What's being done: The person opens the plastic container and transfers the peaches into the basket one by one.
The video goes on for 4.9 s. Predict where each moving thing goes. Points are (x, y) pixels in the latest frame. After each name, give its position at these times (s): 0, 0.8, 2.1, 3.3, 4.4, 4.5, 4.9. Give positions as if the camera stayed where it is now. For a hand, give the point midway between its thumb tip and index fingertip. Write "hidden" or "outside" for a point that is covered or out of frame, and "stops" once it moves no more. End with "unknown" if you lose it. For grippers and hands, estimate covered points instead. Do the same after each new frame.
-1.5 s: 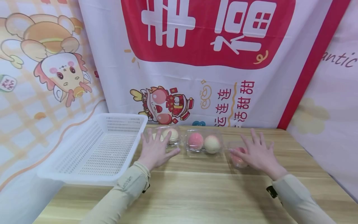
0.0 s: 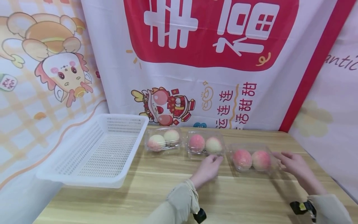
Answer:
clear plastic clamshell container: (252, 159) (252, 159) (253, 164) (255, 168) (222, 171) (218, 171) (206, 175)
pink and yellow peach: (242, 160) (242, 160) (241, 163) (242, 166) (209, 169) (205, 169) (193, 173)
pink and yellow peach: (261, 161) (261, 161) (261, 165) (263, 167) (231, 168) (227, 168) (215, 172)
left hand: (219, 157) (228, 164) (231, 163) (231, 168) (196, 171) (192, 171) (180, 175)
right hand: (273, 152) (274, 164) (272, 170) (281, 175) (245, 173) (241, 174) (228, 177)

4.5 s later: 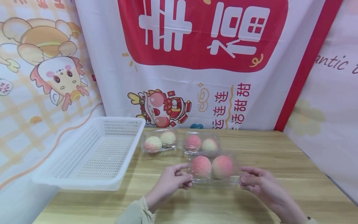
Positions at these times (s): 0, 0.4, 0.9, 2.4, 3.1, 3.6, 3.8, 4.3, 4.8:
clear plastic clamshell container: (214, 170) (202, 174) (198, 177) (200, 175) stops
pink and yellow peach: (201, 168) (190, 172) (187, 174) stops
pink and yellow peach: (223, 167) (211, 171) (207, 173) stops
left hand: (189, 170) (177, 176) (173, 178) (177, 172) (194, 176) (196, 179) stops
right hand: (237, 173) (225, 175) (220, 179) (223, 181) (207, 194) (202, 191) (200, 190) (199, 188) (199, 187)

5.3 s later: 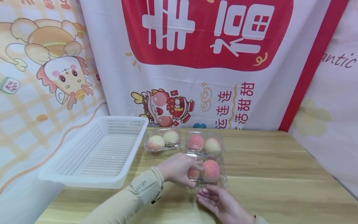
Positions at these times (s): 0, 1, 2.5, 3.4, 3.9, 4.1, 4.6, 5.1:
left hand: (197, 177) (198, 176) (196, 175) (198, 170) (198, 170) (197, 169) (198, 166) (198, 161)
right hand: (202, 187) (201, 186) (203, 187) (205, 186) (211, 185) (213, 186) stops

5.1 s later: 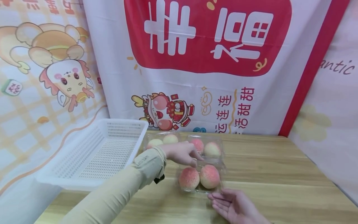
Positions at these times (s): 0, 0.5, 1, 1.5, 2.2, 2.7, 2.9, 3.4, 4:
left hand: (197, 164) (196, 159) (196, 139) (197, 150) (189, 175) stops

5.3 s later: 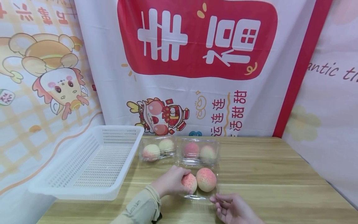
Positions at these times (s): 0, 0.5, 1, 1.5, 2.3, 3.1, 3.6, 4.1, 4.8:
pink and yellow peach: (188, 183) (188, 182) (188, 182) (188, 183) (188, 169) (182, 132) (154, 117) (126, 126) (117, 150)
left hand: (189, 182) (189, 181) (189, 181) (189, 182) (191, 167) (184, 130) (157, 115) (128, 126) (121, 148)

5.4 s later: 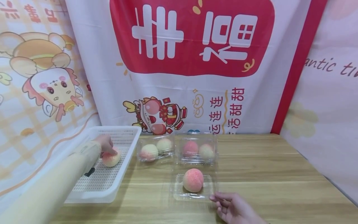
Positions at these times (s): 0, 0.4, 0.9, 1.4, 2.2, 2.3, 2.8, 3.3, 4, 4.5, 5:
left hand: (112, 153) (112, 153) (112, 152) (111, 152) (113, 151) (114, 146) (132, 125) (167, 164) (185, 177) (189, 178) (191, 179)

